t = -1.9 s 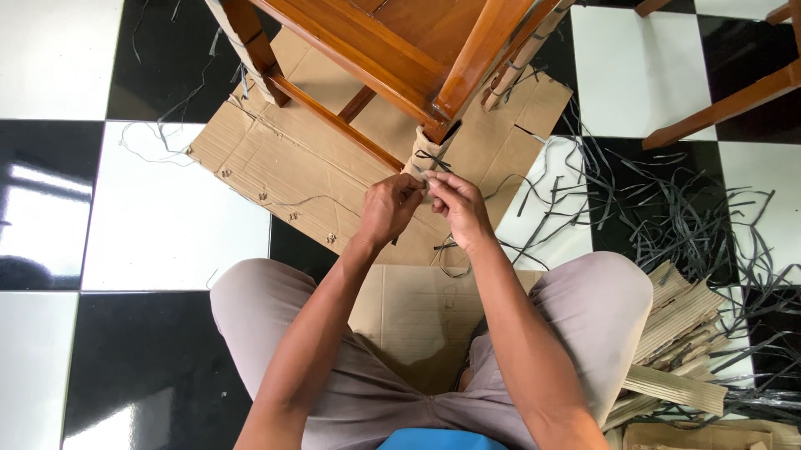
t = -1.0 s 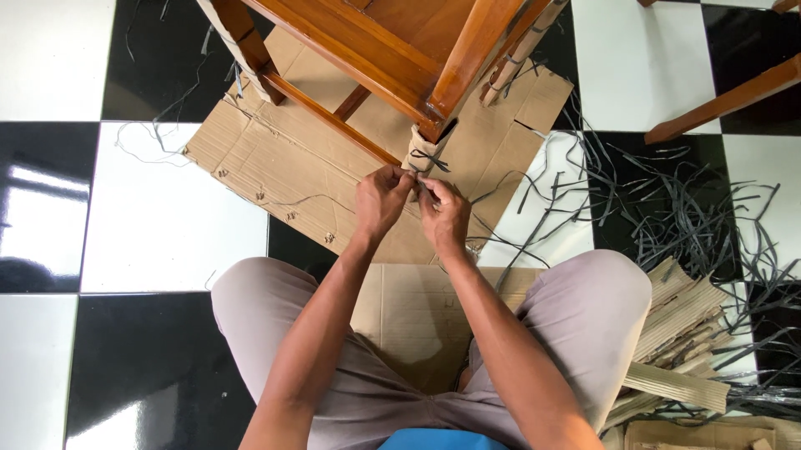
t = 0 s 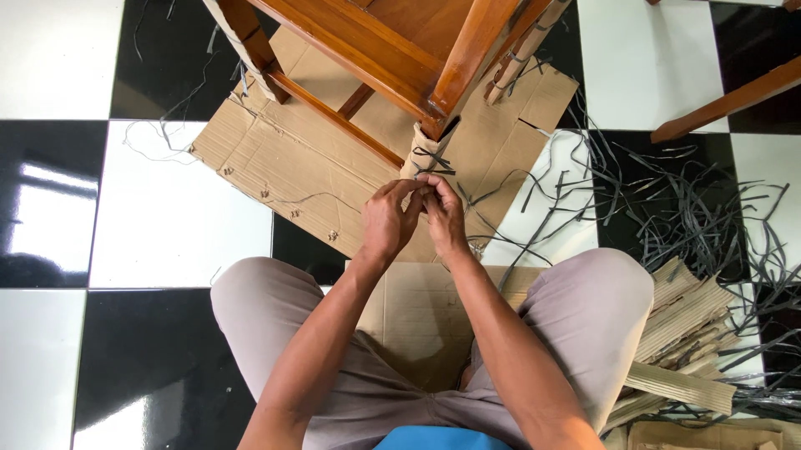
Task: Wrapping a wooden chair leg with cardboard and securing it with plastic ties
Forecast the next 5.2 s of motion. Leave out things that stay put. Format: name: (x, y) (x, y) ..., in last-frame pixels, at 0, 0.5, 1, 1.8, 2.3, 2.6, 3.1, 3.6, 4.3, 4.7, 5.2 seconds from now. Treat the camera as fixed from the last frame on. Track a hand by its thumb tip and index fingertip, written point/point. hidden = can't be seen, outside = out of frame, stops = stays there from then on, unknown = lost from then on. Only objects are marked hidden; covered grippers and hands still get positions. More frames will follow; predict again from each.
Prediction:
black plastic tie: (423, 184) (418, 179) (415, 180) (418, 177) (415, 178) (412, 179) (414, 176) (416, 178) (418, 137) stops
left hand: (418, 195)/(424, 187) (413, 178)/(414, 174) (410, 176)/(414, 181) (413, 187)/(418, 178) (408, 184)/(413, 175) (408, 178)/(405, 177) (402, 159)/(400, 163) (404, 163)/(402, 161) (412, 196)/(415, 188) (418, 216)/(419, 208) (415, 231)/(417, 223)
right hand: (424, 188)/(415, 173) (415, 189)/(410, 179) (414, 188)/(415, 183) (420, 181)/(421, 177) (415, 184)/(412, 177) (416, 184)/(416, 178) (426, 193)/(425, 192) (418, 203)/(419, 204) (434, 231)/(433, 230) (446, 252)/(446, 238) (450, 241)/(451, 234)

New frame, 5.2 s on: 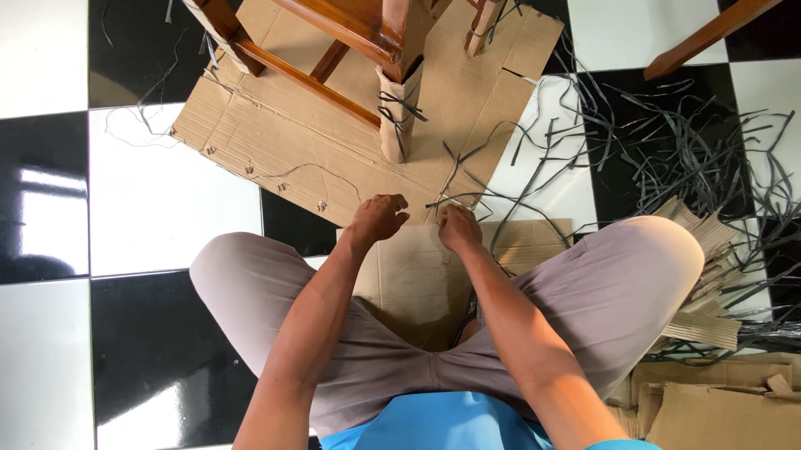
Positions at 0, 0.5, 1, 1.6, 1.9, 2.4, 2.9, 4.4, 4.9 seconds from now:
black plastic tie: (442, 215) (432, 225) (420, 235) (409, 204) (400, 198) (414, 194) (413, 184) (413, 135) (410, 152)
left hand: (403, 216)/(405, 207) (402, 222)/(405, 214) (406, 219)/(408, 212) (409, 208)/(404, 206) (398, 192)/(401, 190) (408, 189)/(408, 189) (386, 168)/(387, 170) (373, 157)/(373, 160) (368, 164)/(367, 163)
right hand: (443, 222)/(443, 215) (432, 239)/(432, 239) (414, 254)/(408, 235) (415, 231)/(408, 211) (398, 230)/(391, 216) (410, 200)/(415, 191) (435, 198)/(437, 200) (421, 148)/(423, 145) (416, 171)/(416, 174)

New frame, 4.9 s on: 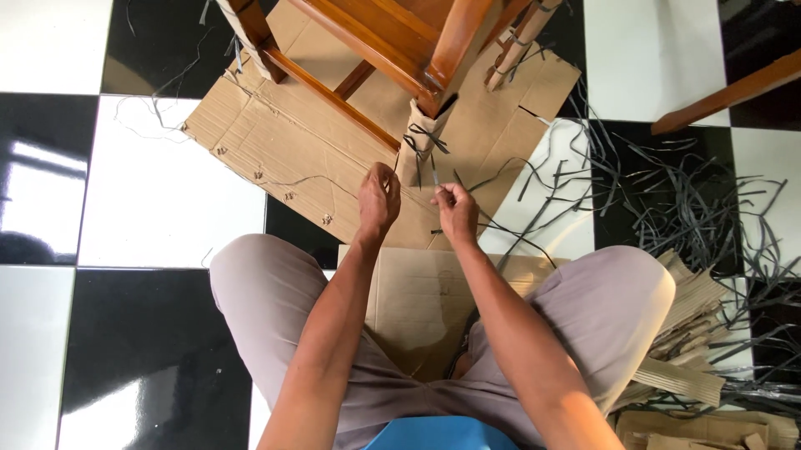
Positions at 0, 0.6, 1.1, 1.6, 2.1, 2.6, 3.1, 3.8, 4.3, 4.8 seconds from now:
black plastic tie: (433, 170) (414, 210) (418, 211) (417, 200) (416, 197) (414, 198) (416, 191) stops
left hand: (393, 178)/(392, 177) (412, 196)/(411, 198) (415, 207)/(413, 207) (420, 207)/(419, 207) (412, 208)/(413, 201) (412, 200)/(411, 204) (405, 186)/(412, 186) (401, 210)/(416, 197) (409, 203)/(404, 204) (398, 203)/(397, 208)
right hand: (436, 188)/(435, 191) (413, 224)/(409, 225) (415, 232)/(412, 235) (417, 202)/(415, 193) (423, 195)/(419, 190) (427, 203)/(415, 194) (419, 200)/(418, 197) (420, 201)/(416, 198) (429, 195)/(427, 192) (431, 185)/(434, 183)

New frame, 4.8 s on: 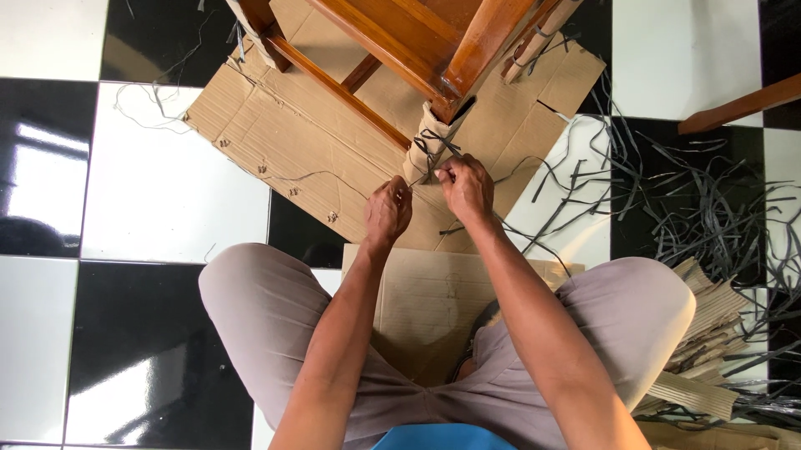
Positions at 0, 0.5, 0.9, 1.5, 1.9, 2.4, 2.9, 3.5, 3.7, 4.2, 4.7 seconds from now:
left hand: (406, 191)/(405, 196) (396, 179)/(393, 187) (404, 194)/(404, 200) (424, 194)/(423, 196) (416, 175)/(418, 183) (417, 175)/(420, 181) (417, 178)/(419, 186) (418, 183)/(418, 185) (421, 182)/(419, 178) (412, 173)/(412, 176) (414, 182)/(420, 183)
right hand: (440, 173)/(443, 171) (444, 174)/(448, 173) (435, 184)/(433, 175) (426, 186)/(426, 185) (426, 186)/(425, 185) (423, 184)/(421, 186) (423, 186)/(426, 183) stops

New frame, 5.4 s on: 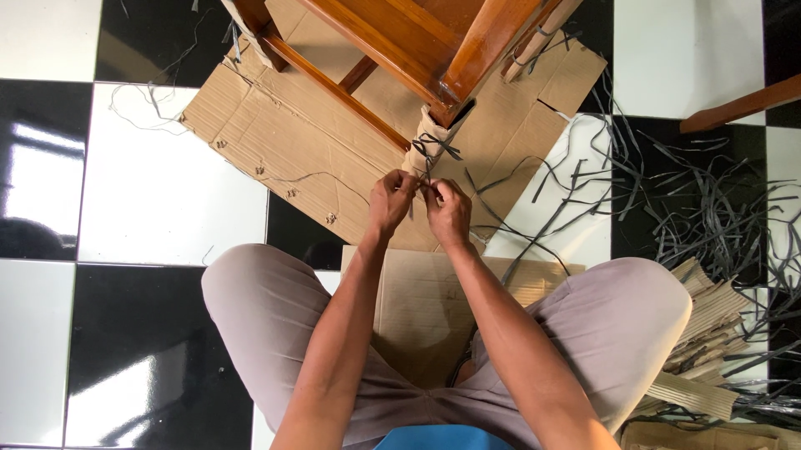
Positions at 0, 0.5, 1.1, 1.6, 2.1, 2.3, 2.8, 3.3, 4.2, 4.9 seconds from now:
black plastic tie: (422, 183) (422, 180) (423, 180) (424, 180) (423, 178) (424, 178) (424, 179) (427, 181) (423, 147) (423, 147)
black plastic tie: (516, 234) (516, 234) (516, 234) (516, 234) (516, 234) (516, 234) (516, 234) (516, 234) (516, 234) (514, 210)
left hand: (413, 179)/(416, 183) (418, 173)/(419, 178) (418, 175)/(418, 182) (420, 180)/(420, 176) (413, 169)/(410, 170) (411, 167)/(409, 168) (412, 161)/(412, 164) (424, 169)/(422, 167) (421, 186)/(425, 180) (432, 219)/(434, 214)
right hand: (425, 187)/(425, 183) (424, 185)/(421, 185) (426, 186)/(424, 181) (423, 188)/(420, 180) (428, 188)/(429, 185) (431, 189)/(431, 188) (429, 189)/(431, 187) (422, 196)/(424, 197) (439, 229)/(436, 227) (493, 226)/(496, 214)

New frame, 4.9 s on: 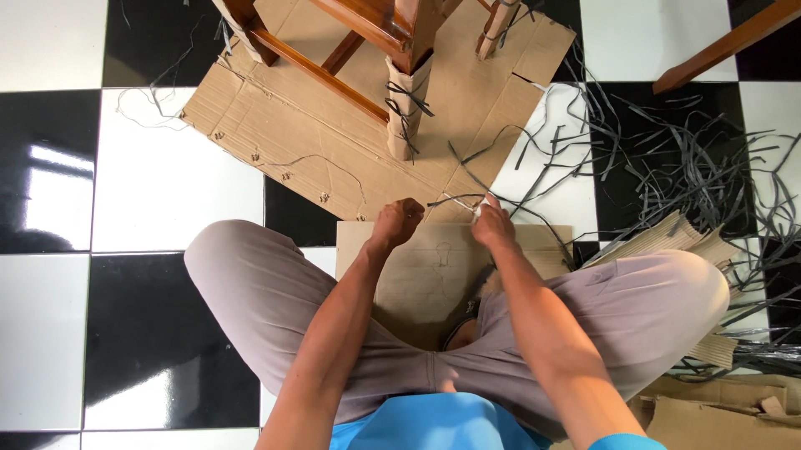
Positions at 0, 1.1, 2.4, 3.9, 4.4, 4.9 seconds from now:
black plastic tie: (491, 200) (416, 205) (388, 194) (380, 151) (374, 148) (378, 166)
left hand: (419, 217)/(421, 212) (419, 206)/(416, 203) (410, 192)/(410, 195) (375, 157)/(380, 143) (387, 168)/(387, 170) (400, 177)/(399, 181)
right hand: (479, 221)/(483, 210) (428, 213)/(423, 212) (419, 205)/(416, 216) (462, 164)/(455, 168) (423, 171)/(423, 171) (405, 199)/(400, 195)

